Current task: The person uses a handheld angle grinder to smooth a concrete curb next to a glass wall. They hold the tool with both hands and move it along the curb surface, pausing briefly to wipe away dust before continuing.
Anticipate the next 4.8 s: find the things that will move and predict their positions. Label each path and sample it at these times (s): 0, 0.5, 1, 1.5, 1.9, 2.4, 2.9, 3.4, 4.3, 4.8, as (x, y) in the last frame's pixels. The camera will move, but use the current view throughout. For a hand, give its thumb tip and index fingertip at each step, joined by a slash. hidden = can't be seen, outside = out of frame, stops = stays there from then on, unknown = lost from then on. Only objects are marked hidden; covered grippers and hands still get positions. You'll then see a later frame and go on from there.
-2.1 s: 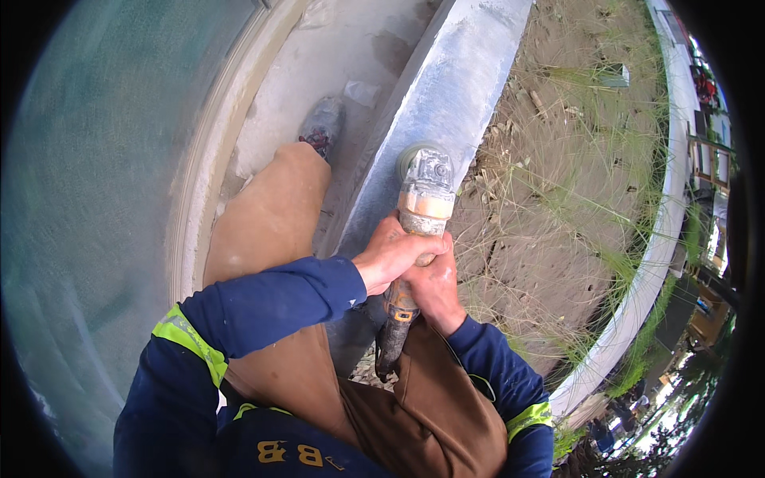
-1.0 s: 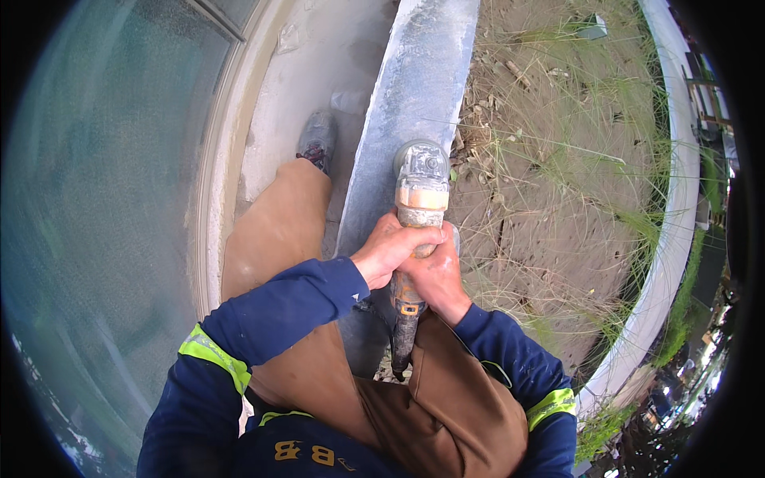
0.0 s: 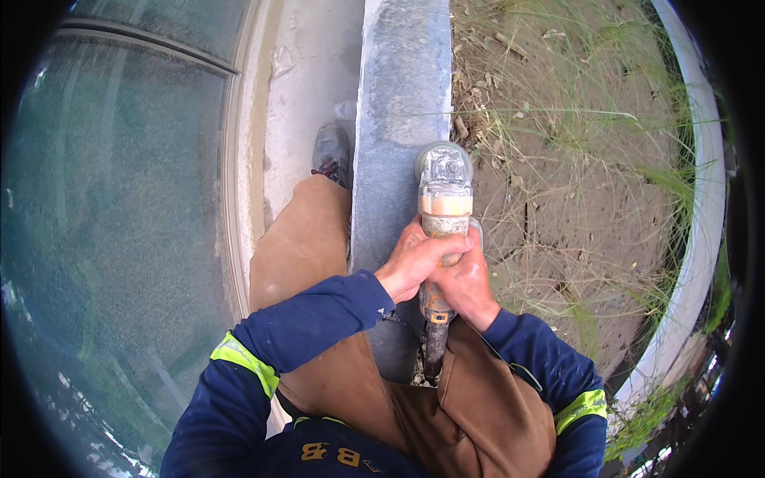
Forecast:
dusty orange angle grinder: (443, 233) (454, 239) (449, 234) (461, 238) (453, 236) (435, 230) (429, 231) (432, 230) (431, 225) (431, 231)
left hand: (464, 240)/(465, 224) (471, 250)/(465, 218) (470, 240)/(463, 216) (477, 244)/(470, 222) (471, 240)/(468, 220) (456, 235)/(457, 217) (448, 232)/(448, 214) (448, 230)/(448, 213) (449, 226)/(448, 209) (453, 235)/(451, 215)
right hand: (420, 265)/(453, 227) (424, 271)/(463, 231) (425, 265)/(457, 231) (431, 266)/(464, 234) (426, 264)/(460, 229) (414, 261)/(448, 223) (407, 262)/(442, 222) stops

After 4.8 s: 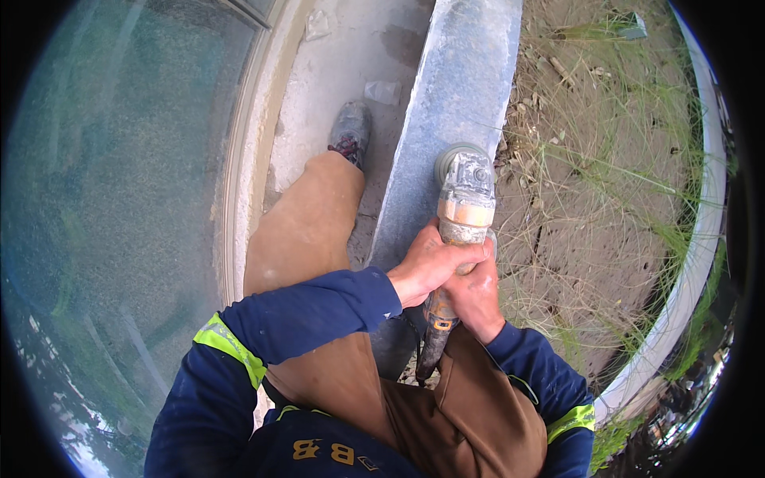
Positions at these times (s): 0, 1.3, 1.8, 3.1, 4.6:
dusty orange angle grinder: (459, 239) (477, 236) (468, 231) (456, 233) (478, 235)
left hand: (483, 248)/(480, 226) (500, 243)/(493, 220) (490, 239)/(488, 221) (481, 242)/(476, 220) (503, 246)/(501, 226)
right hand: (430, 266)/(464, 232) (447, 261)/(476, 232) (440, 258)/(472, 227) (430, 263)/(461, 230) (450, 258)/(481, 231)

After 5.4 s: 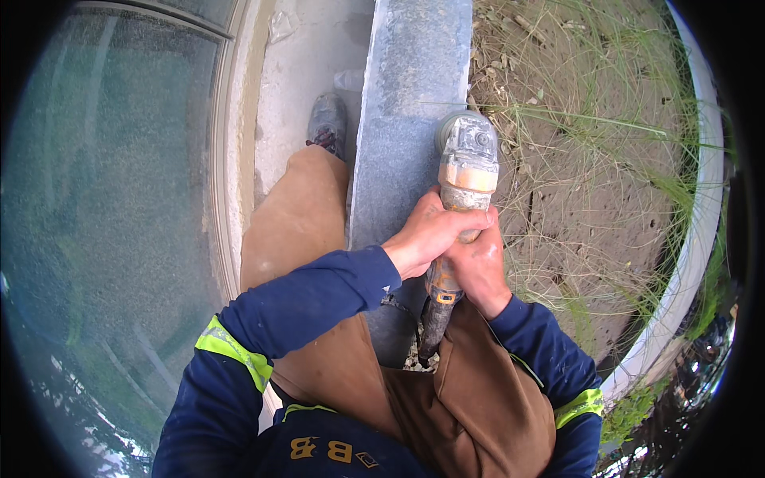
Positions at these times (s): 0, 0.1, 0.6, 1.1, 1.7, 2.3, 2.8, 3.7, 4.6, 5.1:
dusty orange angle grinder: (461, 209) (455, 207) (457, 212) (458, 212) (447, 207) (452, 212) (453, 214) (446, 215) (272, 134) (259, 128)
left hand: (485, 217)/(485, 197) (482, 215)/(481, 195) (481, 220)/(478, 198) (480, 217)/(478, 197) (473, 214)/(470, 193) (473, 215)/(471, 196) (476, 217)/(472, 196) (462, 205)/(470, 186) (233, 118)/(289, 93) (225, 129)/(283, 94)
right hand: (433, 235)/(463, 206) (429, 235)/(460, 205) (430, 240)/(462, 208) (430, 240)/(461, 207) (424, 238)/(452, 204) (426, 242)/(453, 209) (425, 242)/(454, 207) (449, 259)/(475, 204) (418, 84)/(420, 40) (406, 81)/(400, 37)

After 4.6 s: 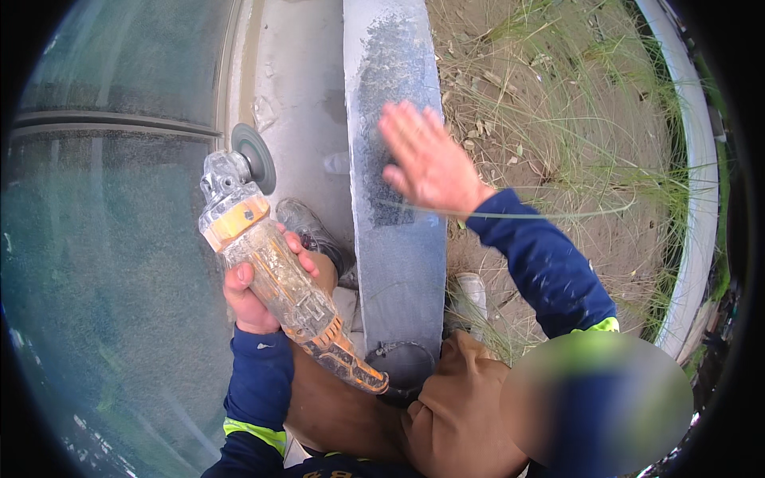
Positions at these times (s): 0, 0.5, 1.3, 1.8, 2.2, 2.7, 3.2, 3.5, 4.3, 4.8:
dusty orange angle grinder: (275, 270) (263, 268) (278, 255) (280, 254) (278, 256) (279, 259) (281, 262) (295, 267) (414, 250) (424, 288)
left hand: (241, 266)/(281, 226) (237, 277)/(276, 228) (249, 262)/(289, 222) (249, 262)/(289, 224) (251, 266)/(288, 224) (248, 262)/(289, 222) (251, 261)/(291, 227) (278, 260)/(310, 234) (415, 239)/(415, 201) (402, 279)/(432, 255)
right hand: (394, 183)/(390, 136) (382, 187)/(369, 140) (418, 28)/(427, 2) (416, 21)/outside (435, 40)/(458, 8) (447, 55)/(471, 25) (446, 57)/(466, 30) (389, 218)/(403, 184) (384, 285)/(416, 212) (405, 303)/(426, 259)

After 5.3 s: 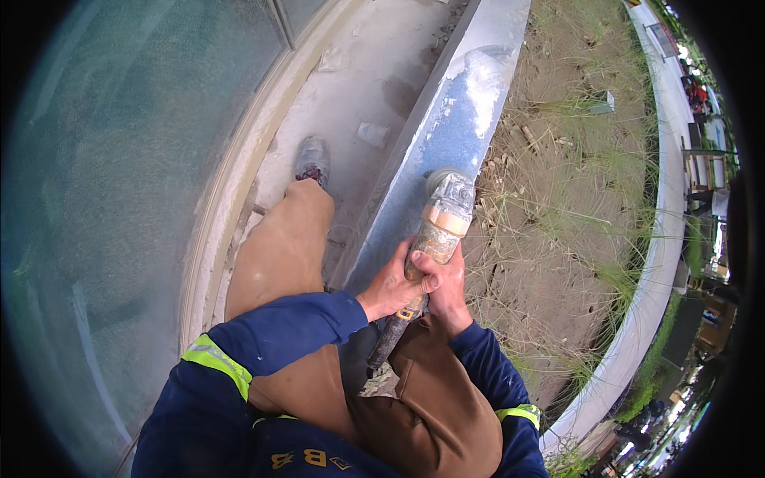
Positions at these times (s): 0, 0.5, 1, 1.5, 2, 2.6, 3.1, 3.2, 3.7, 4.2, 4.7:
dusty orange angle grinder: (430, 251) (443, 261) (449, 263) (448, 263) (448, 262) (450, 263) (452, 262) stops
left hand: (438, 278)/(420, 238) (447, 313)/(433, 248) (438, 311)/(438, 249) (436, 310)/(432, 251) (437, 308)/(433, 250) (442, 308)/(434, 253) stops
right hand: (417, 253)/(434, 233) (429, 264)/(446, 246) (437, 265)/(453, 247) (433, 265)/(450, 249) (435, 262)/(450, 247) (436, 262)/(452, 248) (439, 262)/(453, 247) (440, 260)/(454, 246) (438, 258)/(453, 245) stops

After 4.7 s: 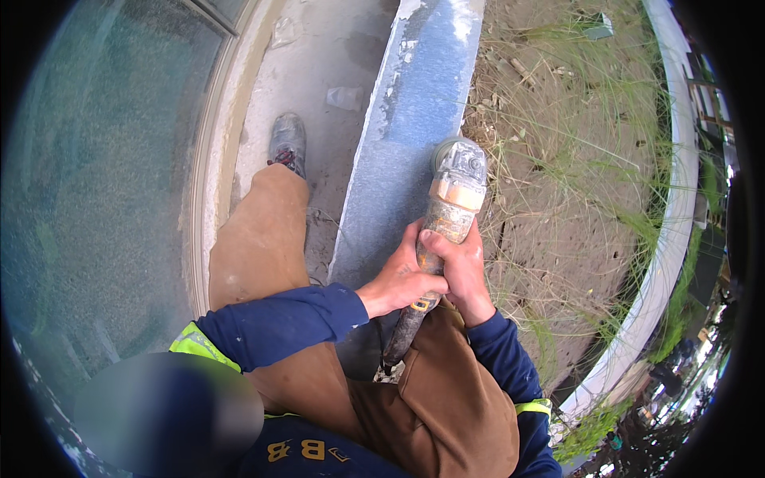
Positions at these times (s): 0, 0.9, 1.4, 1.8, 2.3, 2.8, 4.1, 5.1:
dusty orange angle grinder: (445, 229) (432, 230) (426, 232) (423, 228) (425, 227) (420, 227) (405, 214) (411, 202)
left hand: (444, 286)/(428, 220) (437, 285)/(417, 220) (435, 290)/(414, 225) (432, 284)/(411, 220) (430, 283)/(409, 220) (427, 284)/(404, 220) (421, 272)/(398, 209) (423, 260)/(400, 196)
right hand: (425, 233)/(443, 211) (413, 237)/(433, 214) (407, 240)/(427, 216) (405, 236)/(426, 211) (402, 234)/(423, 210) (397, 236)/(419, 211) (389, 222)/(411, 195) (393, 207)/(410, 178)

